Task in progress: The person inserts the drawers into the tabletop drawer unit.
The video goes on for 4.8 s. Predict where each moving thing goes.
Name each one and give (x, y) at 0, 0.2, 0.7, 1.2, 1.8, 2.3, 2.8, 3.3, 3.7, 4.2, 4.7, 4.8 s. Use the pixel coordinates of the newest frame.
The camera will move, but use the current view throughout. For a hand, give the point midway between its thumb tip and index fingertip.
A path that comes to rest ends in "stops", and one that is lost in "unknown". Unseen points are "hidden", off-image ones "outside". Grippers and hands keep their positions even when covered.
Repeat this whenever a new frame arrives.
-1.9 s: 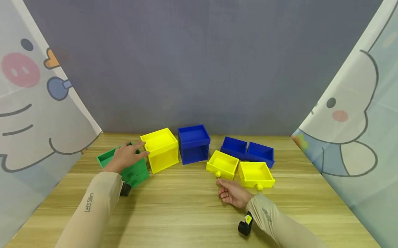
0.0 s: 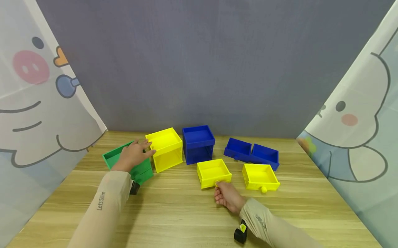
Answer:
yellow plastic drawer: (214, 173) (208, 176) (189, 176) (181, 177) (175, 176) (175, 173) (175, 170) (174, 169) stops
right hand: (215, 189) (210, 192) (193, 193) (185, 193) (178, 193) (177, 189) (176, 186) (174, 184) (174, 184) (173, 185) (172, 183) (172, 182)

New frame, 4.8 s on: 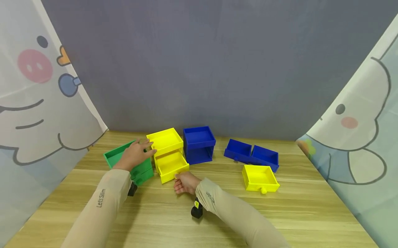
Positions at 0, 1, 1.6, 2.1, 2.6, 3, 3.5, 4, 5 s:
right hand: (172, 182) (174, 182) (172, 178) (171, 176) (170, 175) (170, 173) (168, 172) stops

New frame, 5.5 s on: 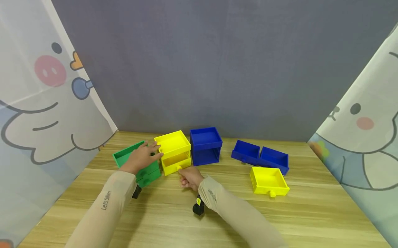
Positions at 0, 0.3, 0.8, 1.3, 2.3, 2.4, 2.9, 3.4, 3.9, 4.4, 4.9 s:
right hand: (176, 176) (198, 189) (253, 203) (266, 203) (265, 205) (265, 205) (264, 204) (268, 199) (272, 198) (271, 197) (264, 197)

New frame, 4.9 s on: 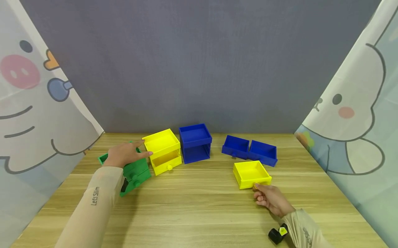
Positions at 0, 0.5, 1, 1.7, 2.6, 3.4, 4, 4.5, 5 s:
yellow plastic drawer: (252, 174) (236, 172) (218, 175) (197, 173) (174, 169) (170, 167) stops
right hand: (255, 190) (241, 191) (223, 192) (201, 190) (178, 186) (173, 182) (172, 181) (170, 178) (168, 176)

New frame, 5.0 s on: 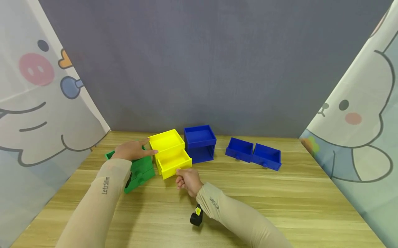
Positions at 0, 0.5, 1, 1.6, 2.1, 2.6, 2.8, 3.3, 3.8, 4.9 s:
yellow plastic drawer: (174, 163) (174, 161) (173, 160) (173, 160) (174, 160) (173, 159) (172, 159) (172, 159) (171, 158) (169, 156)
right hand: (172, 175) (171, 173) (170, 172) (175, 173) (176, 170) (173, 169) (173, 169) (170, 167) (169, 165) (168, 163)

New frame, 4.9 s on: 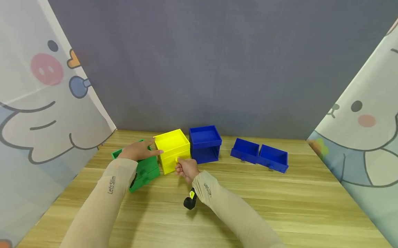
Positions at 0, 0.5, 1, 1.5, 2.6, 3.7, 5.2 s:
blue plastic drawer: (245, 150) (245, 150) (245, 150) (245, 150) (245, 150) (245, 149) (239, 159)
left hand: (156, 146) (155, 146) (162, 141) (191, 142) (196, 144) stops
right hand: (173, 163) (175, 163) (207, 164) (235, 165) (241, 161) (242, 160) (239, 174)

